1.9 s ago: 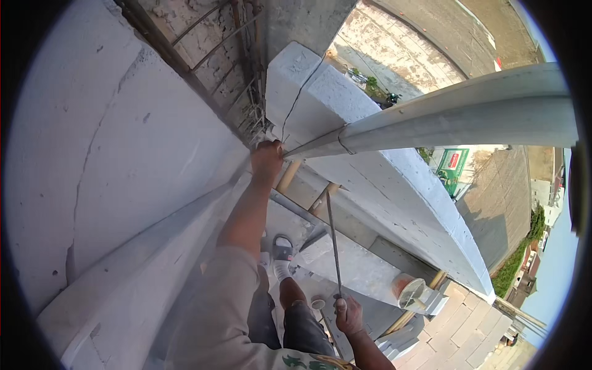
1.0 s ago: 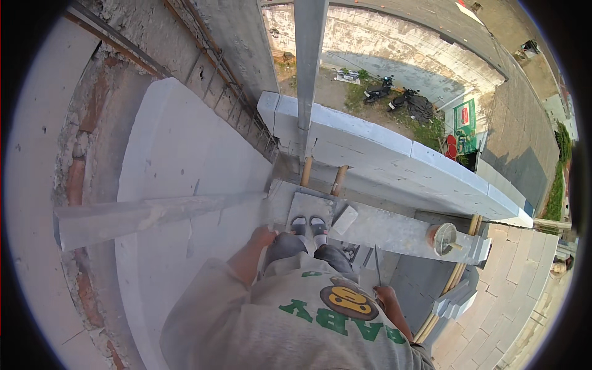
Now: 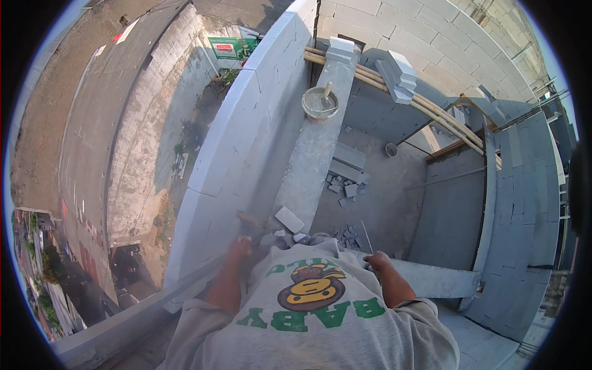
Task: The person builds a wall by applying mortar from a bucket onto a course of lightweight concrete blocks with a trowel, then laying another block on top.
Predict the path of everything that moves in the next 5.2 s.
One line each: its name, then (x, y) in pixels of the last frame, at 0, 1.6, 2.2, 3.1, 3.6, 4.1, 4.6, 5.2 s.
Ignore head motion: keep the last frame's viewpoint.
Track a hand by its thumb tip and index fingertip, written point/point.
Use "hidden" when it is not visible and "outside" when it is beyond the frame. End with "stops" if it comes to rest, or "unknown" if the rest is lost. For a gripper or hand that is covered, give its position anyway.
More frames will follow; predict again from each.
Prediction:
narrow hand saw: (368, 240) (396, 288) (400, 283) hidden hidden hidden hidden hidden
left hand: (248, 239)/(246, 239) (339, 242)/(332, 235) (355, 245)/(349, 239) (316, 147)/(311, 145) (269, 118)/(263, 123) (278, 136)/(274, 143) (292, 93)/(289, 101) (318, 62)/(313, 67)
right hand: (362, 260)/(373, 261) (387, 285)/(385, 292) (341, 279)/(338, 285) (400, 226)/(399, 227) (373, 156)/(376, 160) (338, 79)/(342, 82) (373, 90)/(379, 96) (357, 68)/(360, 73)

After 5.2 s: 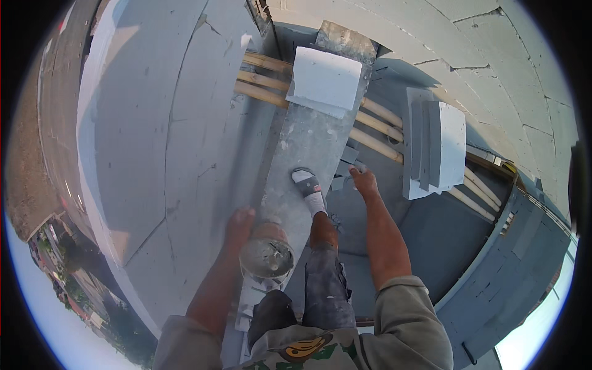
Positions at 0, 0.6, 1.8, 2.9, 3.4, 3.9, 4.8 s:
cut white concrete block: (325, 80) (324, 87) (245, 270) (231, 327) stops
wooden-handled trowel: (276, 253) hidden hidden (272, 257) (273, 265) (272, 261) (278, 269)
left hand: (246, 215)/(242, 209) (308, 72)/(294, 71) (238, 281)/(253, 272) (229, 334)/(222, 330) (233, 331)/(218, 323) (236, 334)/(222, 328) (235, 331)/(216, 324)
right hand: (347, 169)/(352, 172) (360, 81)/(352, 88) (256, 286)/(288, 268) (277, 261)/(276, 247) (290, 283)/(292, 272) (281, 274)/(285, 267) (281, 276)/(287, 270)

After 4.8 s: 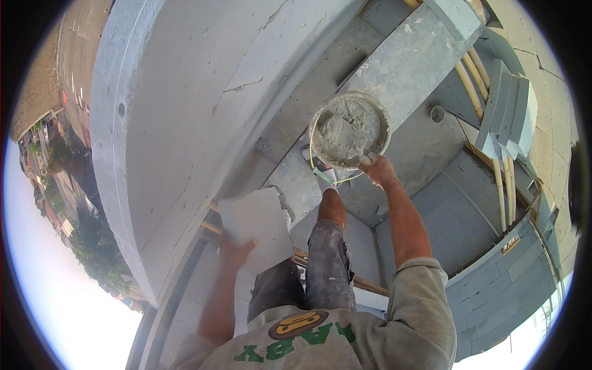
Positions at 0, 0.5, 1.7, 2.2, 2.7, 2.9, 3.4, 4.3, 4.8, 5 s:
cut white concrete block: (256, 228) (250, 241) (238, 281) (274, 291) (287, 324) (294, 330) (287, 313) (270, 319) (280, 323) (272, 323)
wooden-handled trowel: (361, 155) (379, 166) (166, 282) (133, 312) (138, 309) (143, 309) (150, 301) stops
left hand: (255, 243)/(222, 227) (243, 253)/(225, 244) (233, 294)/(243, 287) (274, 302)/(283, 297) (290, 335)/(292, 323) (289, 336)/(291, 325) (287, 320)/(292, 311) (269, 327)/(281, 322) (279, 330)/(290, 327) (270, 330)/(282, 327)
right hand: (362, 166)/(368, 163) (389, 197)/(397, 190) (222, 324)/(231, 308) (149, 325)/(153, 318) (145, 309)/(146, 305) (149, 308)/(148, 303) (155, 302)/(147, 296) (153, 305)/(146, 301) (152, 303)/(145, 298) (150, 300)/(143, 297)

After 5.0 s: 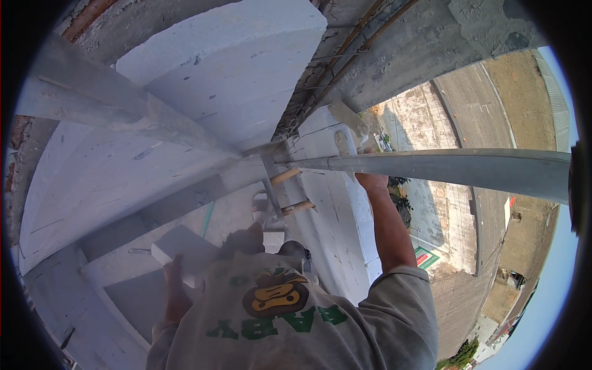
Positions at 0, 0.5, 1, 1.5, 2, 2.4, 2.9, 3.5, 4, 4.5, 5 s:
cut white concrete block: (185, 253) (185, 246) (187, 248) (186, 234) (185, 229) (185, 232) (183, 239) (188, 228) (191, 239) (191, 248) (195, 242)
wooden-handled trowel: (351, 123) (352, 119) (362, 128) (356, 165) (369, 200) (353, 142) (342, 130) (362, 180) (375, 194) (361, 171) (393, 205)
left hand: (179, 255)/(173, 259) (181, 247)/(171, 253) (181, 250)/(174, 255) (182, 236)/(171, 240) (182, 232)/(170, 235) (181, 234)/(170, 238) (179, 239)/(171, 247) (185, 229)/(170, 231) (190, 241)/(175, 243) (189, 251)/(179, 252) (194, 245)/(172, 239)
right hand: (357, 160)/(368, 150) (358, 163)/(369, 147) (367, 170)/(373, 162) (372, 183)/(377, 186) (378, 223)/(380, 232) (369, 170)/(376, 169) (357, 152)/(365, 158) (378, 192)/(376, 207) (383, 211)/(385, 218) (370, 195)/(376, 198) (391, 228)/(392, 232)

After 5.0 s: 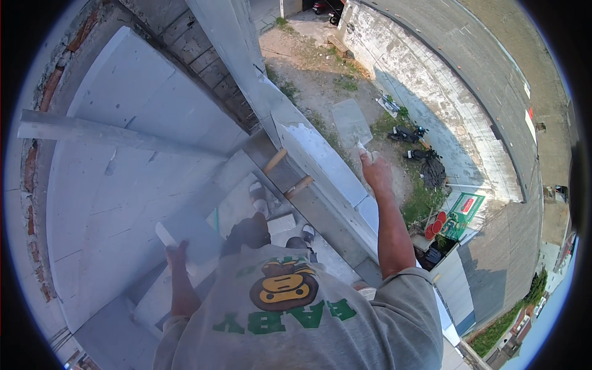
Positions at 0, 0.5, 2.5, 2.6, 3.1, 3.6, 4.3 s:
cut white concrete block: (190, 240) (232, 213) (308, 85) (288, 75) (271, 71) (258, 64) (255, 64)
wooden-handled trowel: (353, 128) (340, 259) hidden hidden hidden hidden hidden
left hand: (186, 242)/(171, 244) (221, 226)/(209, 193) (211, 132)/(212, 127) (209, 112)/(210, 109) (251, 52)/(245, 57) (242, 43)/(243, 48) (238, 45)/(240, 47)
right hand: (363, 153)/(372, 160) (340, 280)/(338, 284) (326, 97)/(347, 63) (306, 87)/(320, 55) (285, 90)/(289, 71) (256, 76)/(281, 50) (255, 69)/(285, 55)

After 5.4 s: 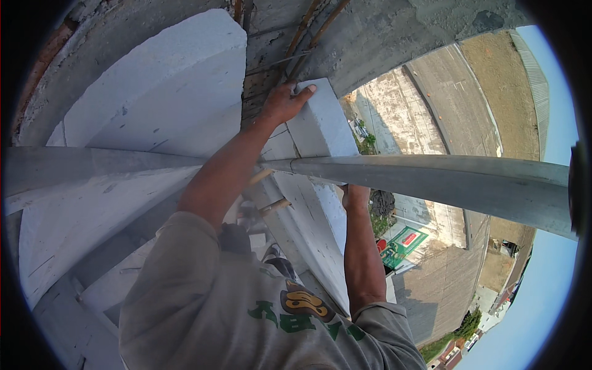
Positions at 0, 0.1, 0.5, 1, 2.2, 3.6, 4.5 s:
cut white concrete block: (321, 128) (322, 126) (319, 125) (319, 125) (311, 130) (291, 117) (291, 117)
left hand: (317, 90)/(298, 87) (315, 88)/(297, 86) (315, 87)/(296, 82) (313, 87)/(295, 83) (313, 117)/(303, 104) (277, 158)/(275, 153) (274, 149)/(272, 149)
right hand: (353, 163)/(352, 158) (350, 163)/(352, 157) (343, 166)/(346, 162) (349, 160)/(350, 156) (342, 149)/(343, 156) (279, 171)/(278, 171) (282, 169)/(279, 168)

